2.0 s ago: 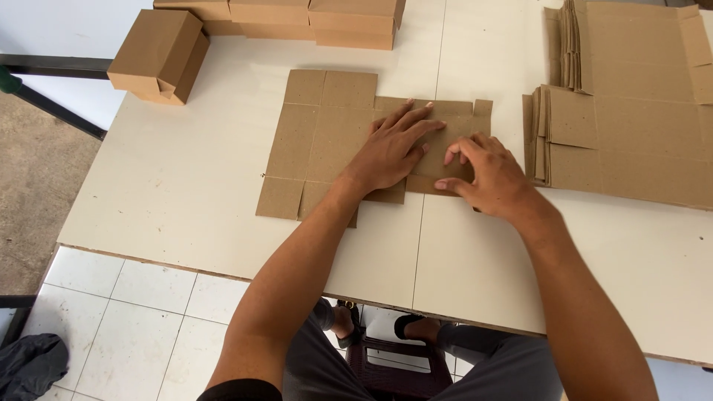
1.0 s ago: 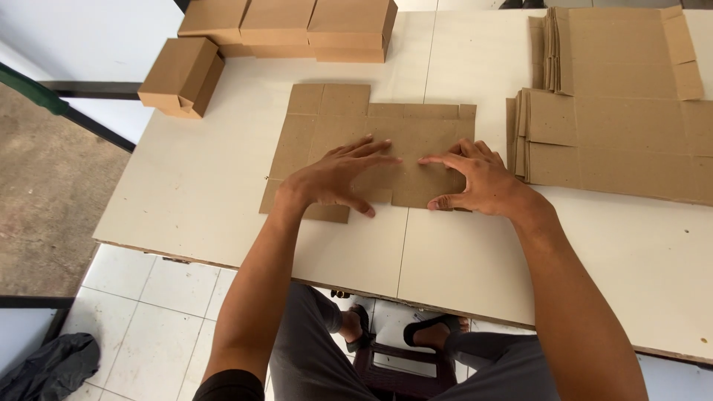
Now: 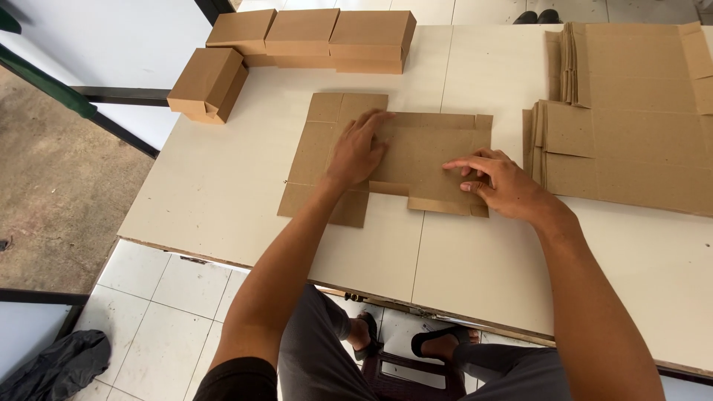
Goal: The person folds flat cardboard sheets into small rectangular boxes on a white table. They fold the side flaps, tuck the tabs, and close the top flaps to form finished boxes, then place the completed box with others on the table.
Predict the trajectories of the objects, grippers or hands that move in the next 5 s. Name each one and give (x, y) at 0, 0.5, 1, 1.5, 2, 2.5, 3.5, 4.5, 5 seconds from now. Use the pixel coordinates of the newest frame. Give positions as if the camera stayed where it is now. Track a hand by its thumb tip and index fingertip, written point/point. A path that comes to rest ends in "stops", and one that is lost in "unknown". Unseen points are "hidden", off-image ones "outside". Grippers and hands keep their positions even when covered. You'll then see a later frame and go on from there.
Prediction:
flat brown cardboard box blank: (384, 160) (383, 160) (384, 162) (385, 159) (389, 160) (396, 160) (393, 153) (397, 152) (401, 151)
left hand: (384, 141)/(394, 116) (397, 145)/(412, 131) (353, 117)/(359, 95) (349, 110)/(354, 80) (378, 134)/(376, 141) (335, 144)/(328, 127) (373, 178)/(350, 119) (281, 203)/(323, 204) (358, 179)/(360, 155)
right hand: (460, 187)/(449, 167) (446, 194)/(445, 162) (443, 194)/(441, 166) (446, 196)/(434, 171) (450, 190)/(444, 163) (455, 194)/(450, 166) (455, 197)/(442, 173) (455, 195)/(439, 172) (452, 196)/(447, 171)

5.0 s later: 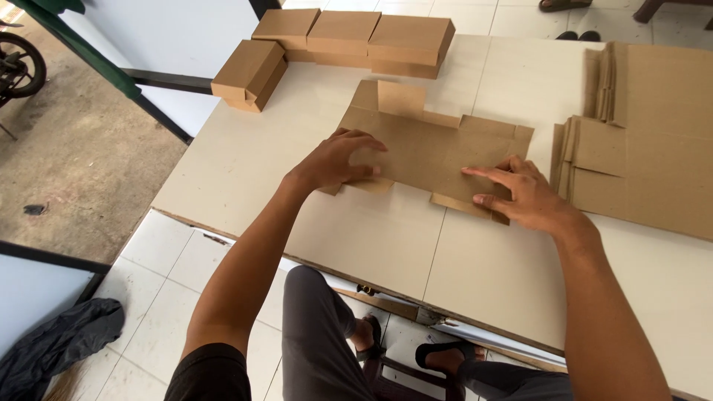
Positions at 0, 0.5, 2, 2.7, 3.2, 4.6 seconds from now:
flat brown cardboard box blank: (426, 150) (424, 148) (420, 165) (425, 164) (417, 156) (457, 167)
left hand: (380, 174)/(385, 151) (427, 141)/(438, 113) (389, 141)/(391, 122) (381, 232)/(368, 184) (329, 164)/(343, 149) (424, 238)/(423, 197)
right hand: (471, 198)/(469, 175) (451, 203)/(420, 203) (453, 188)/(451, 170) (454, 186)/(452, 168) (455, 186)/(452, 168) (493, 216)/(481, 167)

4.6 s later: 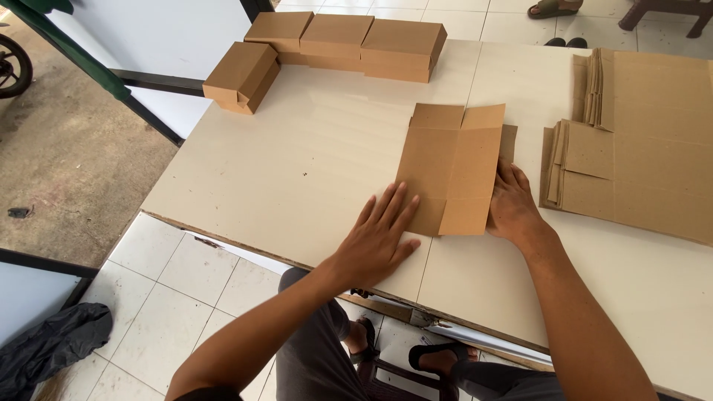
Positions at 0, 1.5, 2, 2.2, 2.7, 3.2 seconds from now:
flat brown cardboard box blank: (451, 169) (414, 164) (414, 149) (410, 149) stops
left hand: (418, 241)/(417, 199) (415, 178)/(416, 157) (450, 146)/(460, 128) (428, 164)/(439, 131) (415, 150)/(432, 121) (417, 140)/(431, 123)
right hand: (486, 219)/(474, 170) (515, 173)/(531, 135) (494, 141)/(479, 137) (453, 168)/(448, 145) (445, 177)/(444, 156) (531, 165)/(520, 156)

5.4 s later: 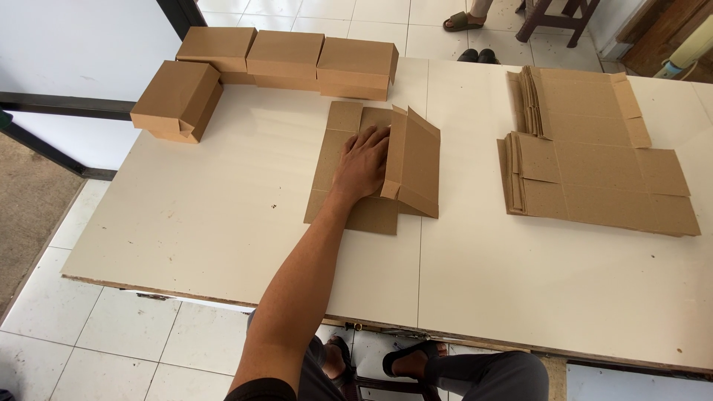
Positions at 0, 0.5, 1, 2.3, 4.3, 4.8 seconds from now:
flat brown cardboard box blank: (379, 168) (375, 169) (377, 172) (411, 225) (410, 192) (414, 190)
left hand: (390, 159)/(397, 142) (388, 161)/(395, 142) (381, 167)/(396, 144) (423, 206)/(416, 178) (412, 184)/(415, 160) (407, 172)/(414, 157)

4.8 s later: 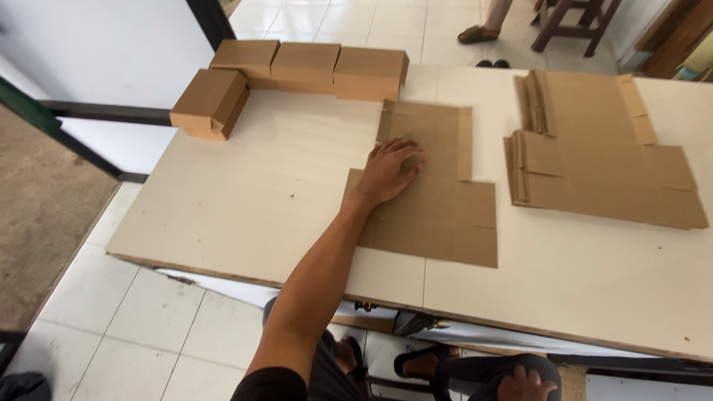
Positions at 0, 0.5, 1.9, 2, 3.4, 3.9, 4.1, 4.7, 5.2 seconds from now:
flat brown cardboard box blank: (423, 186) (421, 187) (410, 174) (408, 168) (413, 177) (415, 189) (416, 186) (421, 187) (424, 189)
left hand: (416, 169)/(424, 155) (371, 152)/(367, 139) (371, 157)/(385, 148) (370, 158)/(384, 149) (377, 219)/(388, 189) (357, 263)/(350, 231) (358, 261)/(351, 232) (393, 249)/(402, 230) (389, 226)/(389, 204)

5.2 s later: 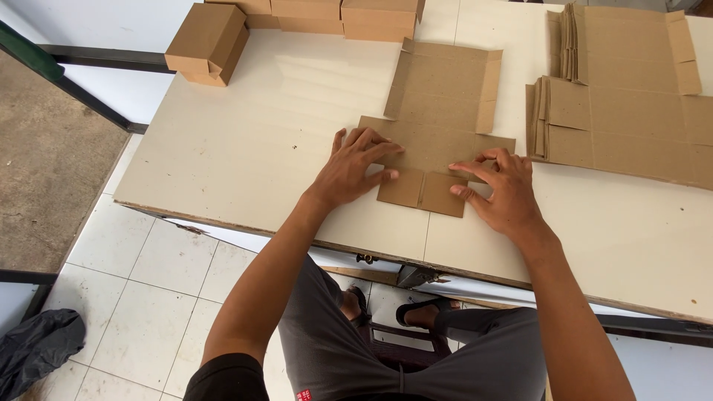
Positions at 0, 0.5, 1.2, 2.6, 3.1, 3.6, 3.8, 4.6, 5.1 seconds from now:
flat brown cardboard box blank: (437, 134) (437, 137) (433, 148) (431, 152) (426, 145) (430, 154) (433, 152) (430, 152) (427, 157)
left hand: (398, 174)/(399, 151) (381, 152)/(403, 161) (367, 192)/(374, 151) (397, 131)/(407, 114) (395, 124)/(412, 132) (377, 135)/(370, 127) (395, 132)/(378, 123) (428, 154)/(429, 152) (418, 151)/(420, 131)
right hand: (452, 186)/(455, 166) (448, 198)/(443, 176) (489, 197)/(513, 172) (474, 139)/(460, 134) (477, 153)/(466, 142) (488, 148)/(491, 152) (480, 130)/(485, 128) (435, 147)/(444, 160) (445, 147)/(445, 136)

